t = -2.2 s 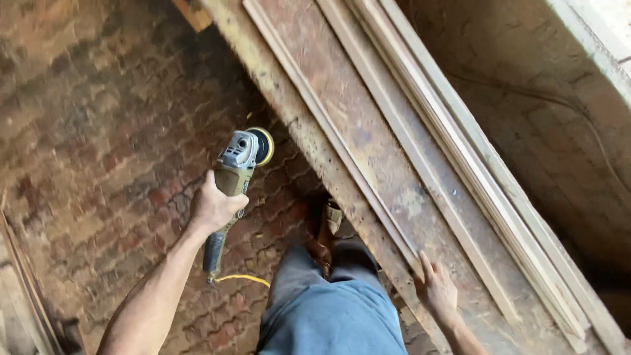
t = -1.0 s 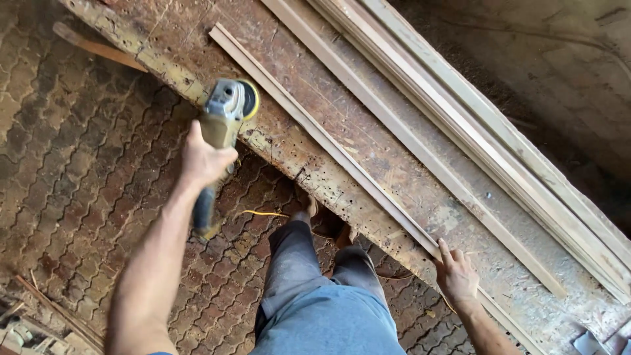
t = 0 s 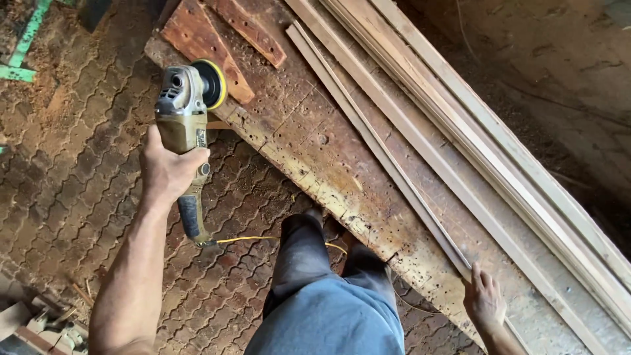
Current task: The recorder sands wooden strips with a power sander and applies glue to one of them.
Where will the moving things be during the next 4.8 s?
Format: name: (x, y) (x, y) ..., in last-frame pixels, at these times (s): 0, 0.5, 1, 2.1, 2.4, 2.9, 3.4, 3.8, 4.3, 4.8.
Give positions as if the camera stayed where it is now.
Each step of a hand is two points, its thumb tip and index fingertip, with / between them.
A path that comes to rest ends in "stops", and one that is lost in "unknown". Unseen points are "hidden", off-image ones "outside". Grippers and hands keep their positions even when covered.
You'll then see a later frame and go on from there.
olive power sander with yellow disc: (184, 131) (183, 152) (177, 122) (283, 164) (356, 230) (286, 151) (248, 125) (387, 247) (399, 251) (398, 271)
long thin wooden molding strip: (416, 202) (389, 225) (386, 191) (393, 219) (404, 226) (394, 215) (392, 224) (426, 242) (441, 254) (416, 247)
left hand: (202, 153)/(177, 131) (202, 170)/(178, 142) (193, 144)/(169, 122) (283, 185)/(275, 161) (347, 243)/(347, 218) (287, 169)/(280, 151) (252, 147)/(242, 119) (379, 264)/(377, 248) (398, 271)/(393, 256) (397, 292)/(393, 268)
right hand: (466, 282)/(477, 263) (419, 262)/(427, 241) (398, 215)/(406, 194) (467, 305)/(477, 295) (464, 293)/(474, 284) (470, 303)/(479, 294) (469, 314)/(478, 304) (459, 299)/(470, 290) (487, 332)/(503, 313) outside/(523, 354)

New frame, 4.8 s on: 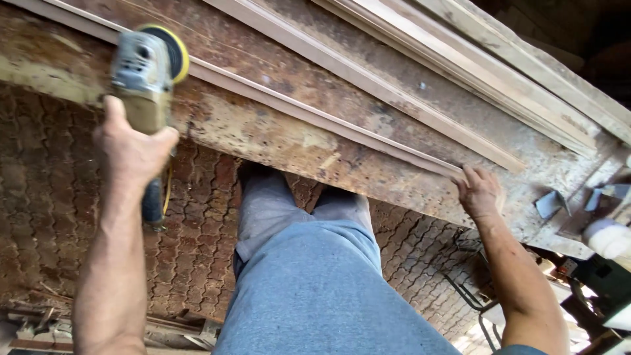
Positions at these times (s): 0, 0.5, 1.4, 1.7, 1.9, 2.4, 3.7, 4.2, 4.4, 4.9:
olive power sander with yellow disc: (146, 104) (392, 207) (388, 213) (454, 227) (470, 229) (432, 260) (474, 252) (515, 268) (529, 273) (490, 311)
long thin wooden molding strip: (222, 79) (283, 119) (366, 154) (361, 152) (354, 142) (383, 150) (431, 175) (436, 178) (432, 170) (452, 291)
left hand: (168, 132)/(137, 102) (381, 222)/(374, 204) (391, 232)/(380, 219) (445, 247)/(439, 229) (456, 249)/(455, 229) (430, 264)/(432, 238) (478, 257)/(465, 226) (516, 271)/(510, 247) (525, 275)/(523, 252) (507, 327)/(483, 306)
right hand: (456, 178)/(465, 166) (449, 193)/(462, 183) (496, 196)/(493, 192) (498, 193)/(486, 186) (495, 196)/(487, 187) (484, 181)/(482, 184) (493, 196)/(486, 195) (500, 199)/(495, 199) (499, 192)/(491, 191) (523, 328)/(498, 298)

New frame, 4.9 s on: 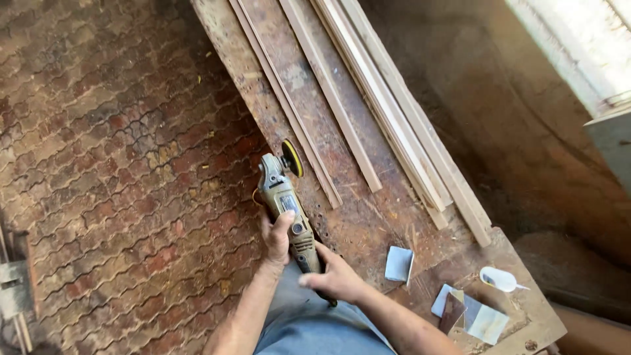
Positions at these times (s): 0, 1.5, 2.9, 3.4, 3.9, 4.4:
olive power sander with yellow disc: (289, 212) (405, 235) hidden hidden hidden hidden
long thin wooden molding strip: (271, 74) (271, 74) outside outside outside outside
left hand: (290, 214)/(287, 199) (198, 239)/(185, 226) (259, 100)/(260, 113) outside outside outside
right hand: (306, 269)/(306, 241) (371, 274)/(388, 277) unknown

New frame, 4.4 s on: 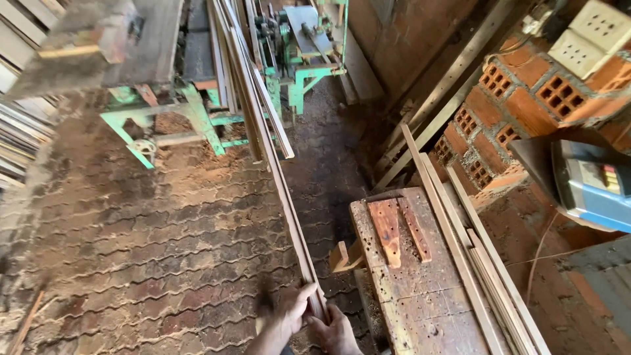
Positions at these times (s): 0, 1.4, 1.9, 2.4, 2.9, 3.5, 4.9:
long thin wooden molding strip: (456, 247) (456, 247) (456, 247) (456, 247) outside outside outside
left hand: (317, 280)/(313, 280) outside outside outside outside outside outside
right hand: (309, 318)/(315, 309) outside outside outside outside outside outside

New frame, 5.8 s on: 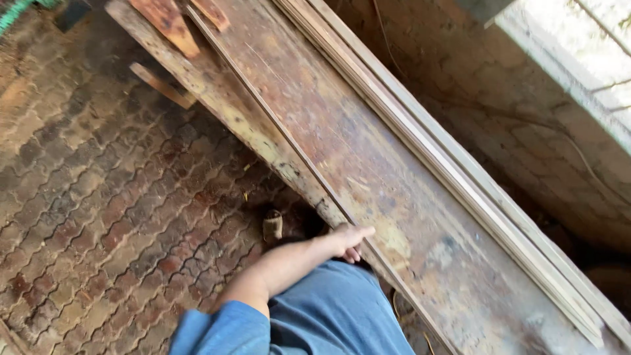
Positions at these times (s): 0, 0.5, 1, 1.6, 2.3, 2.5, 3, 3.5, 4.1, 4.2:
long thin wooden molding strip: (320, 182) (354, 213) (371, 219) (342, 148) stops
white glue bottle with nozzle: hidden hidden hidden hidden hidden (613, 297) (613, 297) (612, 305) outside outside
left hand: (372, 228)/(363, 241) (350, 192)/(343, 207) (352, 241)/(337, 245) (357, 269)/(344, 258) (441, 334)/(426, 325) outside/(499, 347) (614, 329)/(611, 316) (620, 311)/(627, 303) outside outside

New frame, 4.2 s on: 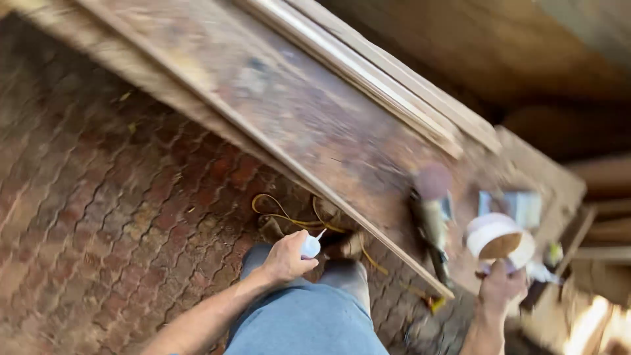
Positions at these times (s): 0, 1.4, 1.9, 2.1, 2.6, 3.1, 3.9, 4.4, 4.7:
white glue bottle with nozzle: (310, 247) (51, 39) (67, 31) (76, 38) (73, 42) (58, 30) outside outside outside
white plastic tub of sawdust: (499, 242) (233, 52) (247, 31) (247, 29) (257, 36) stops
left hand: (318, 258)/(307, 244) (48, 26)/(53, 31) (61, 21)/(67, 26) (71, 28)/(77, 34) (67, 32)/(72, 38) (47, 17)/(62, 27) outside outside outside
right hand: (497, 252)/(502, 245) (178, 29)/(193, 37) outside outside outside outside (90, 13)/(91, 12) (111, 26)/(114, 25) (101, 22)/(109, 24)

